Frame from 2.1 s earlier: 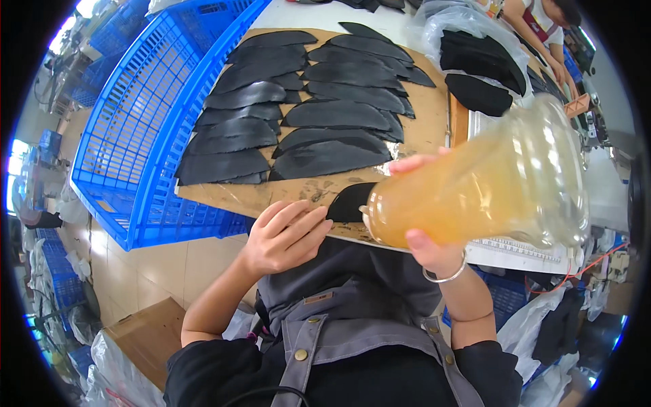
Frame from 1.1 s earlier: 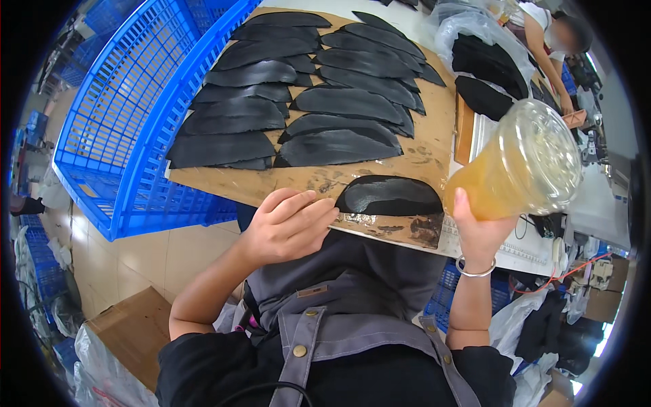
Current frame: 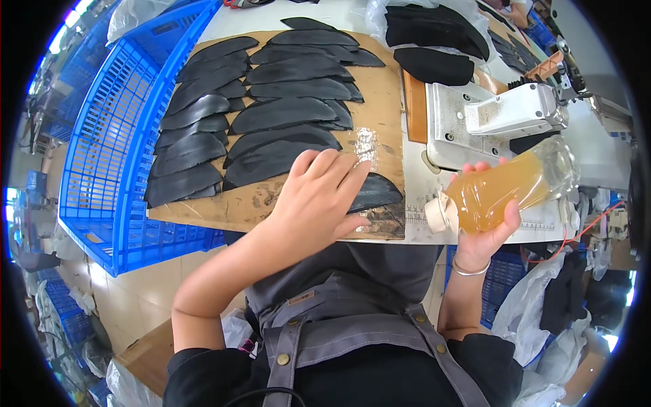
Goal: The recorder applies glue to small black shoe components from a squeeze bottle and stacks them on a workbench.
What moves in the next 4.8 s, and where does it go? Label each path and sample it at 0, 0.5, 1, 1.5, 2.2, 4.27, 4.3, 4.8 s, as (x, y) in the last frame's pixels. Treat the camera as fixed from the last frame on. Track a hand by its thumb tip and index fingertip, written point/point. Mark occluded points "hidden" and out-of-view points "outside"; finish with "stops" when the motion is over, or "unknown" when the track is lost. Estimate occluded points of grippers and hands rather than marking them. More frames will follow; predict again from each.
clear bottle of amber glue: (503, 189) (485, 192) (457, 189) (458, 189) (458, 186) (367, 175) (374, 177) (494, 157)
black curved shoe piece: (368, 191) (373, 191) (376, 186) (349, 196) (210, 92) (285, 132) stops
left hand: (360, 214)/(362, 174) (366, 211)/(371, 174) (367, 200)/(362, 188) (378, 196)/(375, 185) (202, 94)/(197, 96) (281, 237)/(285, 226) (282, 236)/(286, 225) (280, 235)/(290, 222)
right hand: (515, 206)/(501, 160) (496, 213)/(473, 162) (478, 211)/(436, 162) (480, 209)/(442, 164) (481, 204)/(443, 162) (293, 222)/(292, 183) (299, 216)/(299, 173) (413, 176)/(441, 136)

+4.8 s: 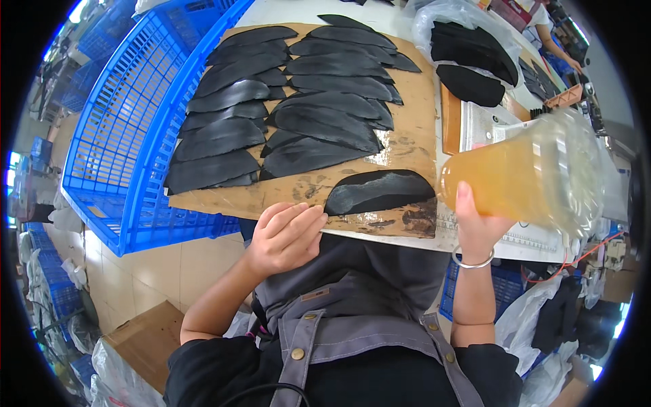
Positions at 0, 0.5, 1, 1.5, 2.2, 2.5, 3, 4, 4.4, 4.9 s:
clear bottle of amber glue: (524, 178) (449, 227) (448, 128) (536, 199) (493, 205) (487, 208) (478, 202) stops
black curved shoe piece: (380, 191) (380, 191) (380, 191) (380, 191) (412, 192) (408, 190) (418, 192) (419, 190) (422, 191) (380, 184)
left hand: (309, 229)/(323, 217) (304, 231)/(318, 221) (309, 228)/(322, 217) (328, 225)/(328, 212) (400, 210)/(408, 182) (396, 200)/(396, 192) (412, 211)/(409, 189) (416, 206)/(408, 187) (410, 194)/(410, 186) (389, 174)/(381, 167)
right hand: (451, 186)/(480, 153) (385, 233)/(416, 169) (360, 202)/(377, 145) (533, 212)/(532, 164) (513, 213)/(488, 180) (509, 219)/(480, 179) (499, 213)/(463, 175) stops

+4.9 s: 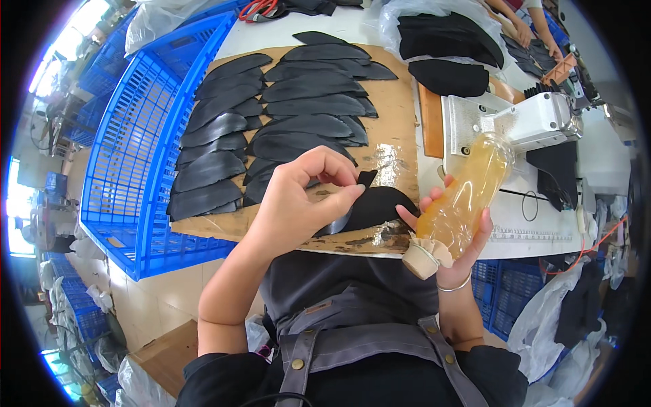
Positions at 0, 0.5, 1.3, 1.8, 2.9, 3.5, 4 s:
clear bottle of amber glue: (461, 203) (460, 202) (465, 200) (466, 203) (419, 175) (431, 214) (499, 172)
black curved shoe piece: (348, 201) (191, 135) (245, 89) (224, 103) stops
left hand: (354, 191)/(345, 185) (135, 112)/(142, 114) (262, 64)/(249, 62) (292, 173)/(285, 162) (298, 248)/(306, 237) stops
right hand: (490, 209)/(451, 177) (488, 209)/(450, 178) (488, 208)/(451, 176) (490, 219)/(452, 176) (369, 213)/(378, 160) (327, 250)/(340, 192) (419, 222)/(436, 182)

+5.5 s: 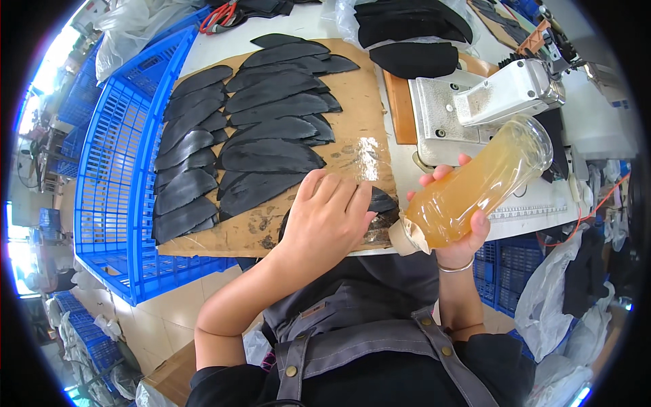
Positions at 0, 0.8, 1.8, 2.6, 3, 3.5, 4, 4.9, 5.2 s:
clear bottle of amber glue: (475, 186) (460, 195) stops
black curved shoe piece: (374, 201) (375, 202) (377, 200) (380, 204) (380, 203) (380, 200) (280, 189) (126, 128) (145, 99)
left hand: (366, 218)/(368, 186) (369, 221)/(366, 187) (376, 207)/(372, 191) (383, 214)/(384, 193) (383, 212)/(377, 194) (378, 202)/(370, 192) (248, 164)/(246, 172) (100, 118)/(99, 121) (126, 82)/(122, 88)
right hand: (483, 212)/(460, 153) (468, 227)/(436, 167) (472, 221)/(438, 169) (472, 219)/(438, 169) (473, 218)/(439, 168) (474, 218)/(439, 168) (475, 216)/(439, 167) (480, 210)/(440, 165) (479, 211)/(441, 167)

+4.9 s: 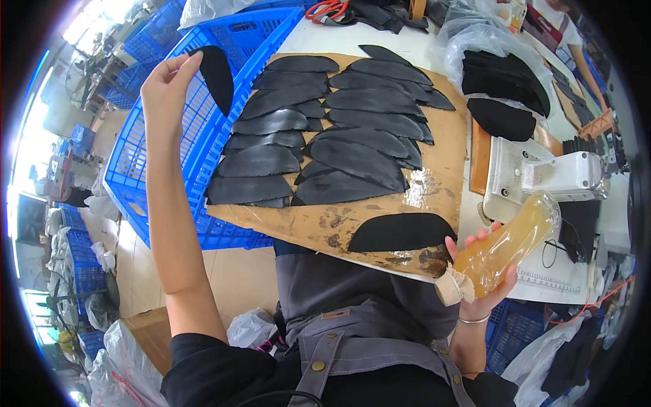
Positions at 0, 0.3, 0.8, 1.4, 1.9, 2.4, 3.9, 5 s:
clear bottle of amber glue: (501, 249) (502, 249) (502, 247) (504, 249) (506, 250) (473, 208) (500, 242) (523, 256)
black curved shoe piece: (217, 78) (243, 58) (301, 80) (311, 79) (293, 83) stops
left hand: (197, 56)/(191, 59) (233, 33)/(223, 38) (318, 77)/(307, 77) (312, 81)/(311, 78) (335, 154)/(340, 140) (337, 257)/(348, 249) (332, 254)/(342, 249) (418, 250)/(437, 213)

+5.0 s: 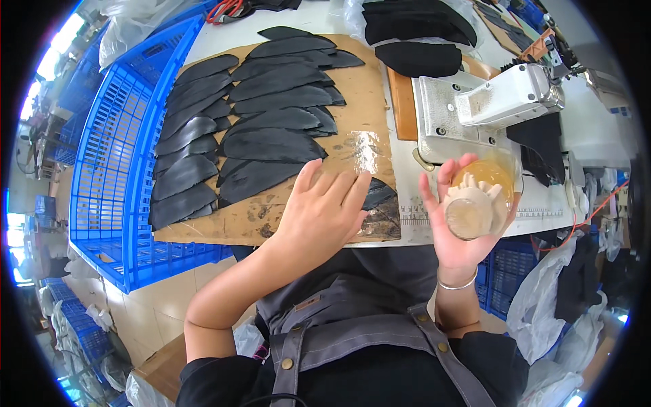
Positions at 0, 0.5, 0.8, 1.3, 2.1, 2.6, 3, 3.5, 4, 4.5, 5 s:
clear bottle of amber glue: (481, 193) (461, 203) (462, 204) (450, 205) (449, 204) (454, 200) (450, 199) (451, 199) (457, 193) (375, 181) (386, 183)
black curved shoe piece: (373, 193) (368, 193) (372, 192) (374, 195) (374, 194) (280, 146) (173, 133) (190, 160) (183, 166) stops
left hand: (359, 217)/(366, 174) (358, 210)/(359, 185) (360, 217)/(362, 188) (353, 214)/(359, 193) (356, 209)/(358, 197) (268, 146)/(259, 143) (159, 150)/(153, 150) (197, 172)/(171, 147) (284, 239)/(289, 221) (285, 250)/(289, 239) (285, 253)/(291, 242)
right hand: (519, 197)/(482, 157) (501, 204)/(454, 170) (500, 205)/(452, 171) (490, 208)/(440, 174) (488, 210)/(437, 173) (486, 207)/(439, 171) (484, 206)/(437, 170) (484, 205)/(439, 169) (477, 206)/(438, 161) (300, 245)/(297, 171) (310, 233)/(307, 165)

